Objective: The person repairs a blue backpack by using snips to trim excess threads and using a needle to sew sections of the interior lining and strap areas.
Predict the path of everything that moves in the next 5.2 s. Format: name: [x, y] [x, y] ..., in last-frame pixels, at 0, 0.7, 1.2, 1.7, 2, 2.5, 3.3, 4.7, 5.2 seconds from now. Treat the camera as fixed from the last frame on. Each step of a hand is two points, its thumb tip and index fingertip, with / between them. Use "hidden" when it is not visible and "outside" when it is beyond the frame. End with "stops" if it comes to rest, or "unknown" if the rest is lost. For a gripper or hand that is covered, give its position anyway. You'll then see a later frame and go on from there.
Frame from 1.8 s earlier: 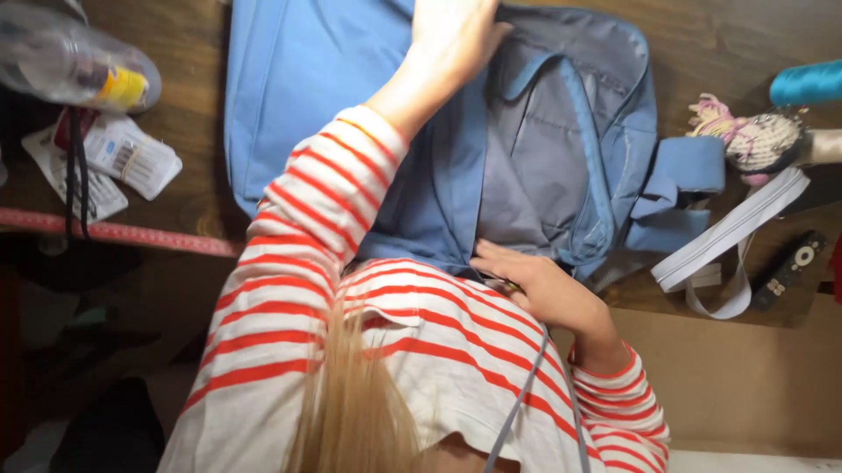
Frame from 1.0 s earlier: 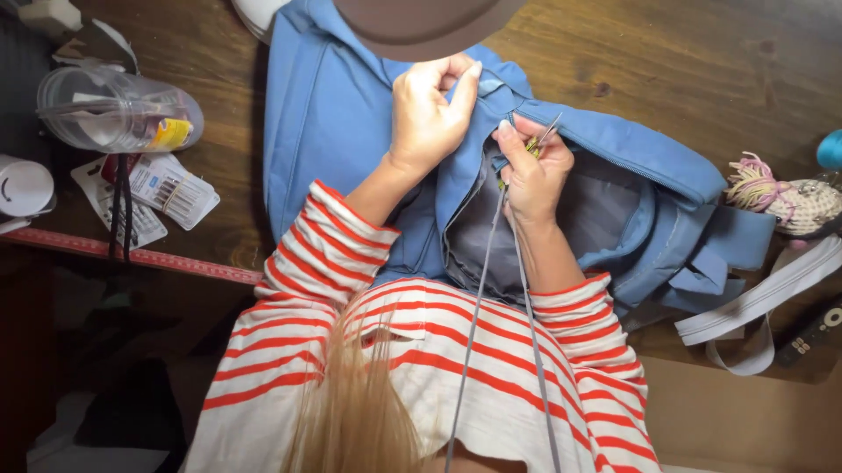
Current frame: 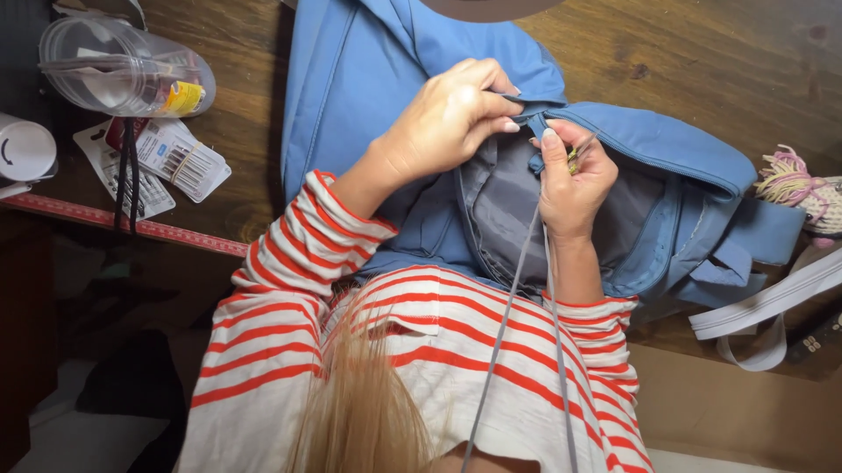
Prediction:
yellow-green thread snips: [574, 158] [552, 163] [522, 172] [517, 169] [520, 166] [515, 163] [522, 162] [548, 164] [541, 195]
left hand: [516, 124]/[519, 113] [515, 105]/[510, 108] [512, 113]/[514, 117] [512, 112]/[515, 116] [510, 113]/[514, 117] [510, 108]/[515, 112] [509, 111]/[513, 112] [517, 129]/[496, 121] [518, 126]/[502, 130]
right hand: [549, 133]/[550, 126] [538, 139]/[535, 145] [559, 136]/[501, 156] [539, 140]/[505, 154] [539, 138]/[512, 149] [534, 136]/[509, 151] [534, 133]/[522, 155] [539, 137]/[539, 149] [565, 164]/[532, 145]

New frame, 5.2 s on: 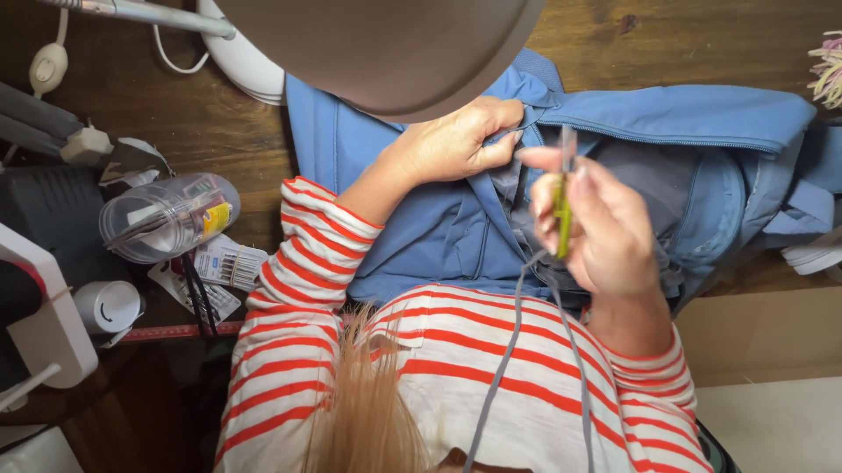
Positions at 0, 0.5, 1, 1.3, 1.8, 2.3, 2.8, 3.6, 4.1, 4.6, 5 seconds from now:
yellow-green thread snips: [563, 197] [541, 176] [544, 178] [545, 181] [545, 181] [549, 179] [544, 164] [543, 145] [549, 147] [552, 173] [545, 166]
left hand: [519, 132]/[505, 139] [514, 150]/[501, 146] [516, 150]/[512, 145] [514, 149]/[512, 148] [514, 150]/[513, 147] [515, 148]/[512, 145] [517, 151]/[515, 149] [516, 146]/[525, 132] [513, 143]/[519, 135] [510, 128]/[514, 126] [518, 131]/[523, 127]
right hand: [577, 161]/[539, 149] [556, 152]/[511, 174] [557, 152]/[514, 176] [554, 154]/[515, 179] [555, 153]/[517, 180] [557, 152]/[521, 178] [552, 134]/[517, 165] [552, 121]/[527, 159] [559, 120]/[534, 149] [564, 143]/[537, 171] [555, 143]/[526, 165]

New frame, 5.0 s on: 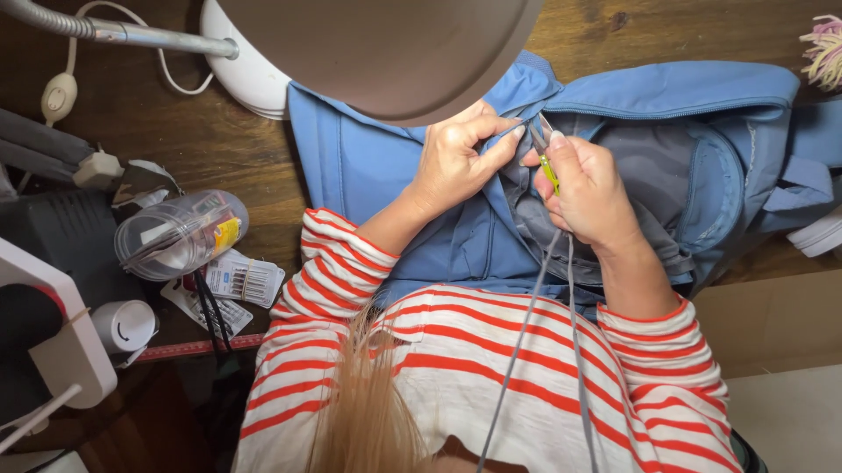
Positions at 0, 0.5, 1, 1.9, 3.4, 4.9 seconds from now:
yellow-green thread snips: [547, 163] [549, 160] [545, 160] [573, 136] [536, 150] [555, 149]
left hand: [519, 130]/[524, 126] [520, 128]/[521, 126] [513, 118]/[515, 121] [520, 119]/[521, 119] [520, 99]/[502, 111] [523, 92]/[513, 107]
right hand: [557, 139]/[529, 162] [558, 137]/[530, 161] [556, 137]/[526, 162] [549, 119]/[556, 137] [545, 113]/[522, 144] [553, 121]/[544, 146]

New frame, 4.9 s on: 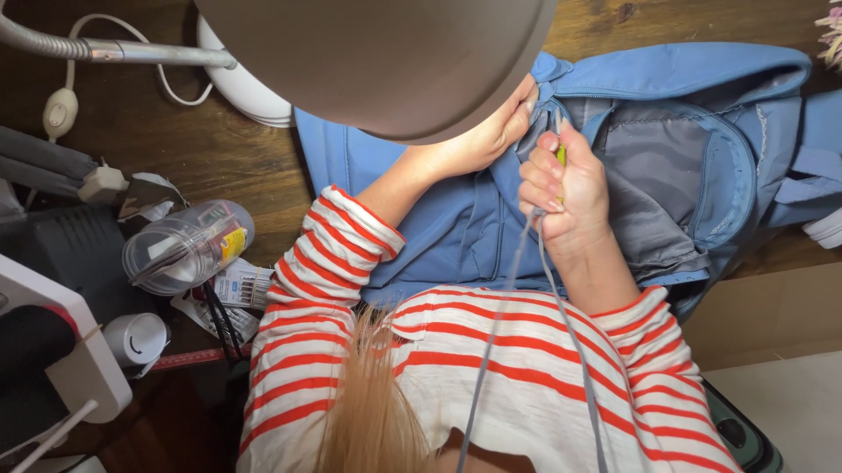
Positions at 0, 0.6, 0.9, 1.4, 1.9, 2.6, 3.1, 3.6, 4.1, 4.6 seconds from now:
blue backpack: [537, 171] [539, 169] [549, 172] [550, 169] [551, 168] [548, 168] [553, 160] [543, 164] [545, 165] [549, 158]
yellow-green thread snips: [559, 152] [584, 122] [596, 130] [592, 122] [634, 152] [588, 129] [557, 147] [552, 144] stops
left hand: [525, 99]/[515, 114] [546, 100]/[526, 102] [545, 111]/[510, 124] [539, 101]/[507, 118] [540, 99]/[511, 117] [539, 85]/[518, 110] [533, 83]/[516, 107] [522, 80]/[500, 103] [453, 120]/[436, 131] [444, 128]/[423, 138]
right hand: [556, 124]/[548, 150] [565, 101]/[568, 133] [568, 107]/[579, 128] [563, 105]/[566, 131] [606, 146]/[593, 131] [559, 115]/[581, 110] [577, 111]/[534, 140] [569, 103]/[536, 135] [566, 103]/[539, 129] [561, 100]/[537, 131]

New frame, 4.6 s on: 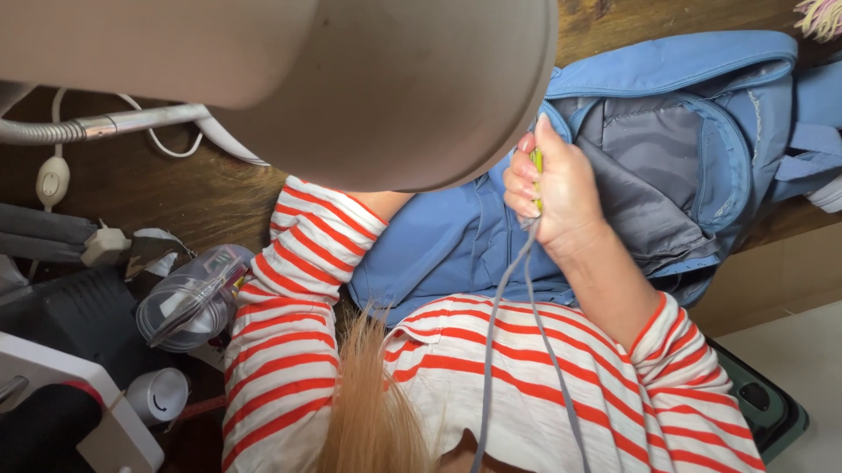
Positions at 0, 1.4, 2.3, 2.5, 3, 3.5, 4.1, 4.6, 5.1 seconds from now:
blue backpack: [539, 171] [536, 183] [526, 206] [552, 231] [555, 245] [527, 224] [532, 218] [540, 195] [547, 192]
yellow-green thread snips: [537, 160] [601, 137] [582, 88] [647, 89] [667, 208] [620, 244] [574, 174] [572, 168] [558, 161]
left hand: [432, 155]/[413, 166] [527, 115]/[505, 104] [512, 137]/[512, 132] [531, 169]/[525, 161] [518, 160]/[523, 167] [527, 159]/[527, 174] [533, 161]/[530, 161] [531, 153]/[525, 158] [537, 166]/[525, 165]
right hand: [544, 115]/[524, 147] [583, 127]/[600, 146] [558, 122]/[593, 77] [624, 114]/[654, 94] [659, 177]/[666, 181] [609, 236]/[596, 239] [579, 171]/[570, 188] [580, 164]/[568, 178] [571, 155]/[562, 168]

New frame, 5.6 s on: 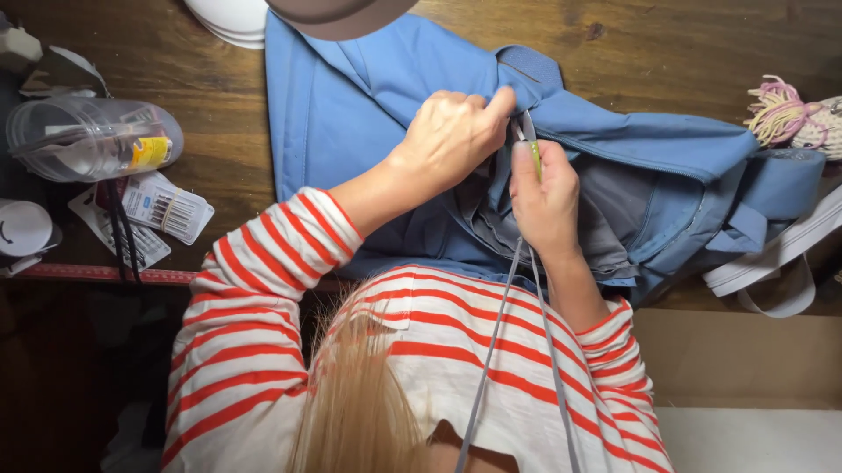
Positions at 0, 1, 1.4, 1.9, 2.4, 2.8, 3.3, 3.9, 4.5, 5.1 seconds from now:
blue backpack: [493, 158] [499, 169] [496, 167] [493, 149] [493, 149] [494, 135] [490, 139] [489, 138] [491, 130] [499, 131]
yellow-green thread snips: [531, 147] [528, 142] [537, 141] [610, 134] [681, 100] [676, 124] [586, 129] [584, 122] [581, 112] [584, 113]
left hand: [488, 115]/[497, 111] [496, 105]/[478, 104] [499, 107]/[481, 107] [550, 196]/[574, 165] [573, 71]/[581, 85] [588, 81]/[594, 91] [582, 98]/[588, 103] [579, 94]/[586, 98] [577, 81]/[573, 119] [579, 84]/[567, 135]
right hand: [528, 148]/[514, 165] [515, 144]/[519, 166] [524, 140]/[525, 164] [595, 128]/[580, 139] [660, 73]/[673, 87] [650, 104]/[668, 106] [598, 122]/[580, 129] [596, 116]/[577, 123] [597, 107]/[576, 115] [604, 109]/[582, 116]

